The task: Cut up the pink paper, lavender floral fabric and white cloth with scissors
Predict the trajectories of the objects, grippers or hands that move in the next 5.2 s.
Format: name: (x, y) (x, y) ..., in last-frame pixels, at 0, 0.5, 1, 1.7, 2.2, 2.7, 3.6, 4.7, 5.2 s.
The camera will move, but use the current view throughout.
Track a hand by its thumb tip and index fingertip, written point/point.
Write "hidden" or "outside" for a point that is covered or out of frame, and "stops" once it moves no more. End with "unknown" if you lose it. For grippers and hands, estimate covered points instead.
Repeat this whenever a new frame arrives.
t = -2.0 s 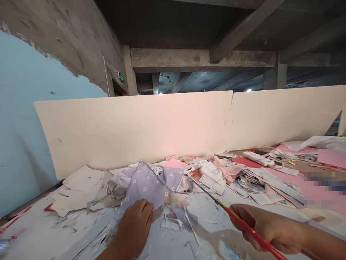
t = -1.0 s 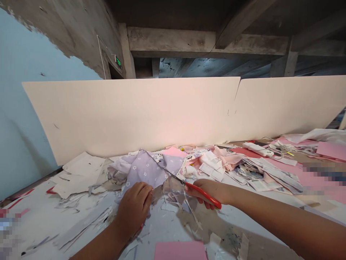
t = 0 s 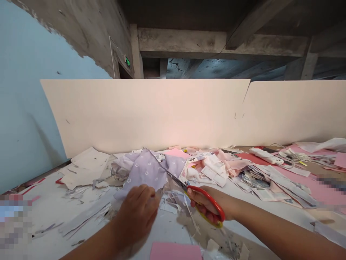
red and yellow scissors: (192, 192) (195, 194) (193, 198) (186, 188) (190, 194) (184, 186) (180, 184) (172, 174) (174, 176)
lavender floral fabric: (148, 170) (147, 173) (146, 175) (144, 176) (145, 176) (142, 177) (142, 177) hidden hidden
left hand: (156, 205)/(160, 203) (162, 170)/(164, 183) (160, 174)/(162, 192) (162, 178)/(163, 194) (159, 175)/(162, 189) (160, 178)/(164, 188) (164, 176)/(164, 188) unknown
right hand: (187, 185)/(195, 206) (189, 185)/(193, 206) (185, 185)/(189, 213) (177, 179)/(183, 199) (181, 181)/(184, 205) (174, 175)/(179, 197) (173, 172)/(178, 194) (164, 163)/(172, 183) (168, 170)/(179, 186)

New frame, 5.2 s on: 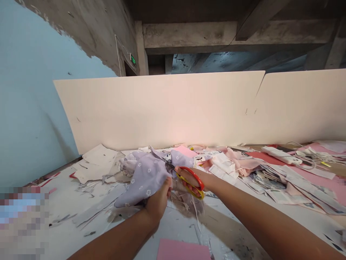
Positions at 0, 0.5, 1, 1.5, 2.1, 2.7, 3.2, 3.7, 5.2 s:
red and yellow scissors: (181, 174) (186, 177) (190, 180) (186, 184) (180, 182) (182, 181) (182, 183) (176, 175) (174, 175)
lavender floral fabric: hidden (147, 167) (151, 159) (149, 160) (145, 161) stops
right hand: (175, 168)/(185, 185) (180, 167)/(187, 187) (179, 170)/(186, 191) (177, 173)/(185, 198) (169, 174)/(183, 192) (174, 174)/(184, 193) (175, 172)/(182, 197) (167, 166)/(175, 186) (166, 164)/(173, 188)

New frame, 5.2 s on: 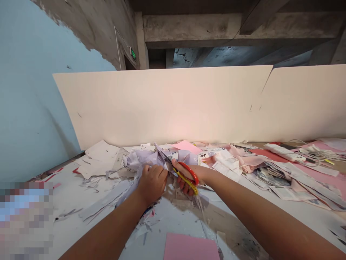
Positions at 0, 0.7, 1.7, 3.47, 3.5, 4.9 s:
red and yellow scissors: (180, 171) (174, 165) (181, 171) (181, 158) (182, 157) (187, 162)
lavender floral fabric: (148, 158) (145, 159) (147, 158) (146, 156) (146, 154) (163, 156)
left hand: (165, 175)/(164, 179) (165, 175)/(165, 178) (165, 171)/(157, 171) (156, 160)/(156, 166) (154, 158)/(154, 164) (162, 142)/(168, 134)
right hand: (171, 160)/(178, 184) (167, 154)/(176, 174) (175, 159)/(179, 180) (177, 153)/(183, 168) (179, 152)/(183, 167) (181, 156)/(192, 174)

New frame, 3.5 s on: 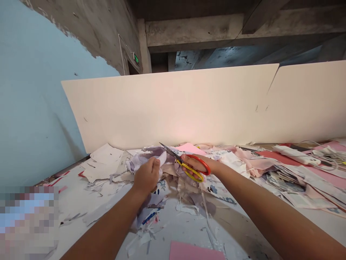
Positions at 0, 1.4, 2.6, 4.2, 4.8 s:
red and yellow scissors: (185, 161) (190, 166) (187, 169) (189, 174) (187, 176)
lavender floral fabric: (149, 158) (167, 160) (168, 158) (169, 160) (169, 161)
left hand: (157, 162)/(158, 168) (165, 146)/(171, 137) (169, 148)/(168, 151) (169, 154)/(166, 155) (169, 154)/(165, 157)
right hand: (182, 155)/(187, 171) (184, 160)/(196, 178) (187, 154)/(181, 174) (181, 159)/(185, 176) (181, 163)/(184, 182)

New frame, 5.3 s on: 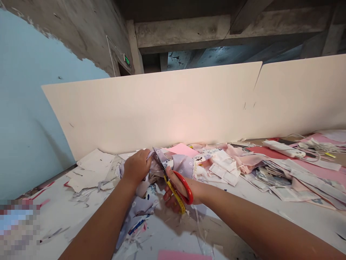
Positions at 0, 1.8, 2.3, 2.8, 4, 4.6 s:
red and yellow scissors: (172, 182) (180, 166) (180, 166) (178, 169) (182, 167) (179, 168)
lavender floral fabric: (154, 166) (157, 157) (154, 161) (153, 164) stops
left hand: (150, 156)/(149, 155) (159, 165)/(157, 166) (155, 156)/(152, 152) (149, 148)/(152, 146) (150, 153)/(155, 150) (148, 153)/(151, 151)
right hand: (166, 165)/(166, 189) (175, 154)/(177, 174) (175, 154)/(176, 174) (170, 159)/(174, 179) (177, 151)/(180, 178) (172, 157)/(179, 176)

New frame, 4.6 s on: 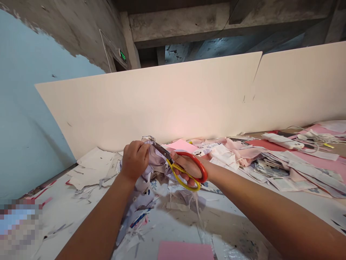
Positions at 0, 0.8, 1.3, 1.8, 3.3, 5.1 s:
red and yellow scissors: (177, 163) (187, 143) (191, 140) (203, 188) (188, 177) hidden
lavender floral fabric: (152, 162) (140, 141) (132, 139) (158, 165) (144, 165) (175, 155)
left hand: (146, 149)/(149, 147) (117, 127)/(112, 120) (97, 121)/(94, 122) (130, 174)/(133, 164) (131, 179)/(141, 164) (131, 161)/(139, 158)
right hand: (170, 152)/(178, 171) (184, 132)/(184, 150) (186, 128)/(188, 146) (189, 178)/(203, 196) (186, 164)/(184, 184) unknown

